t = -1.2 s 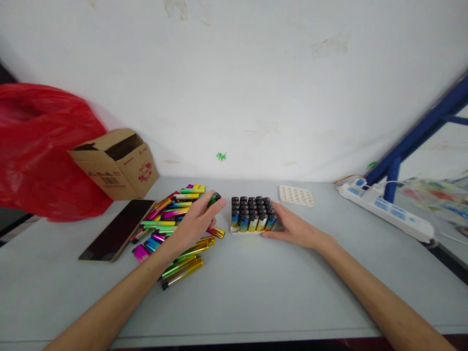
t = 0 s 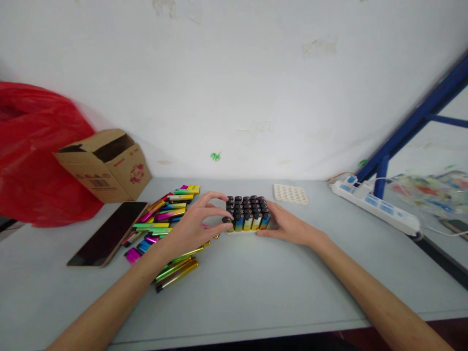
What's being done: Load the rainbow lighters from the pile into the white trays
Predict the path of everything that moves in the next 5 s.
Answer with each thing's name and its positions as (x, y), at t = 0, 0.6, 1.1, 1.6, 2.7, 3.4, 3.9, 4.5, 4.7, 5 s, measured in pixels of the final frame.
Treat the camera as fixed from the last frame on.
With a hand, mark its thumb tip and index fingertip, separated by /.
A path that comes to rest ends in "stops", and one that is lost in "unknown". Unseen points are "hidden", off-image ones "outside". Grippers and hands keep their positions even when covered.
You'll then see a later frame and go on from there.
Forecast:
white tray full of lighters: (248, 216) (247, 214) (250, 189) stops
white slotted tray: (290, 194) (290, 194) (290, 194) (281, 214) (246, 214) (243, 213) (244, 213) (240, 220) (243, 220) (245, 221)
green-gold lighter: (229, 220) (230, 217) (235, 190) stops
magenta-gold lighter: hidden hidden hidden (209, 229) (208, 206) (207, 212) (203, 211) (236, 212) (245, 209) (245, 208)
left hand: (231, 226)/(234, 223) (226, 213)/(232, 200) (220, 212)/(227, 206) (211, 232)/(215, 227) (214, 194)/(213, 206) (212, 194)/(212, 218) (210, 199)/(208, 215) (239, 205)/(240, 208) (246, 209)/(249, 208) (248, 210)/(252, 208)
right hand: (258, 235)/(254, 200) (255, 232)/(256, 201) (256, 204)/(258, 178) (285, 228)/(278, 209) (255, 236)/(251, 206) (256, 238)/(251, 208) (256, 240)/(253, 204) (247, 245)/(249, 198) stops

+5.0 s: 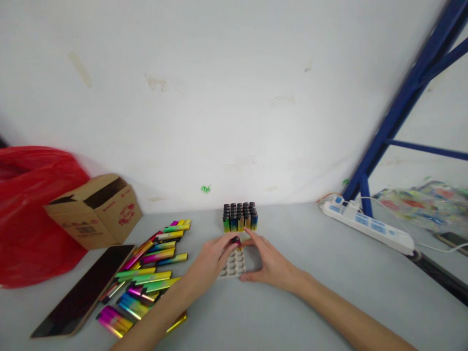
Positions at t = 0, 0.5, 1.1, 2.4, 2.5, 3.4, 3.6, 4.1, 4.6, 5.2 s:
magenta-gold lighter: hidden hidden (161, 250) (212, 242) (214, 247) (199, 249) (200, 250) (213, 253) (236, 246) (239, 246)
left hand: (239, 245)/(243, 241) (234, 246)/(237, 232) (166, 255)/(169, 251) (213, 246)/(213, 239) (215, 252)/(219, 238) (204, 236)/(200, 257) (205, 240)/(201, 257) (221, 245)/(220, 250) (236, 254)/(239, 247) (237, 253)/(245, 240)

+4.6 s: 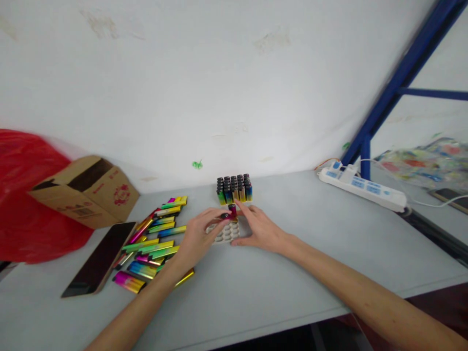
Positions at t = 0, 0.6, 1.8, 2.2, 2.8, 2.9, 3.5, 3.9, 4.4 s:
blue-gold lighter: (172, 231) (172, 231) (176, 224) (188, 203) (190, 219) (192, 223) (194, 222) (196, 224) (199, 224)
left hand: (230, 223)/(233, 217) (232, 222)/(239, 210) (186, 223)/(184, 222) (185, 210)/(176, 212) (202, 224)/(202, 220) (202, 227)/(202, 225) (198, 209)/(201, 228) (201, 214)/(201, 228) (206, 214)/(208, 216)

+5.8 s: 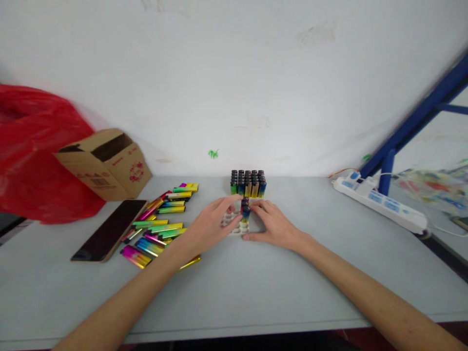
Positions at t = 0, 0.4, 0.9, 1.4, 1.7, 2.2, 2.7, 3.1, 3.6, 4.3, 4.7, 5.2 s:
silver-gold lighter: hidden hidden (182, 197) (198, 196) (211, 214) (211, 214) (208, 212) (217, 212) (245, 218) stops
left hand: (239, 217)/(241, 200) (181, 193)/(185, 186) (183, 199)/(184, 197) (209, 200)/(206, 195) (225, 207)/(226, 220) (219, 199)/(214, 225) (216, 202)/(209, 222) (225, 202)/(225, 208) (241, 219)/(247, 212) (220, 200)/(221, 195) (203, 205)/(205, 195) (197, 184)/(190, 177)

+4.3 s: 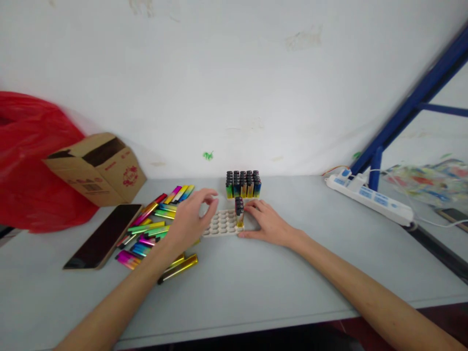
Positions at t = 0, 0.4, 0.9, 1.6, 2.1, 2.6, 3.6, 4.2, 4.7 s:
green-gold lighter: (197, 200) (198, 200) (194, 194) (207, 207) (200, 212) (204, 208) (226, 209) (232, 216) (239, 220)
left hand: (215, 202)/(216, 196) (199, 207)/(200, 197) (192, 187)/(185, 180) (219, 205)/(220, 206) (213, 207)/(198, 222) (218, 207)/(208, 219) (231, 212)/(232, 206) (230, 213)/(235, 205) (235, 221)/(242, 215)

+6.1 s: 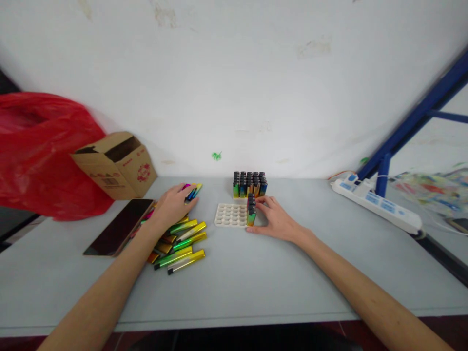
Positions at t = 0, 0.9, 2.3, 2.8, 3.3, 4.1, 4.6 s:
white slotted tray: (234, 215) (234, 214) (236, 216) (235, 221) (234, 223) (236, 226) (233, 222)
blue-gold lighter: (194, 192) (218, 201) (214, 208) (214, 210) (228, 207) (239, 207) (241, 206)
left hand: (195, 196)/(195, 187) (222, 200)/(221, 200) (227, 206)/(218, 219) (224, 208)/(217, 207) (236, 205)/(233, 205) (240, 213)/(245, 201) (209, 203)/(208, 200)

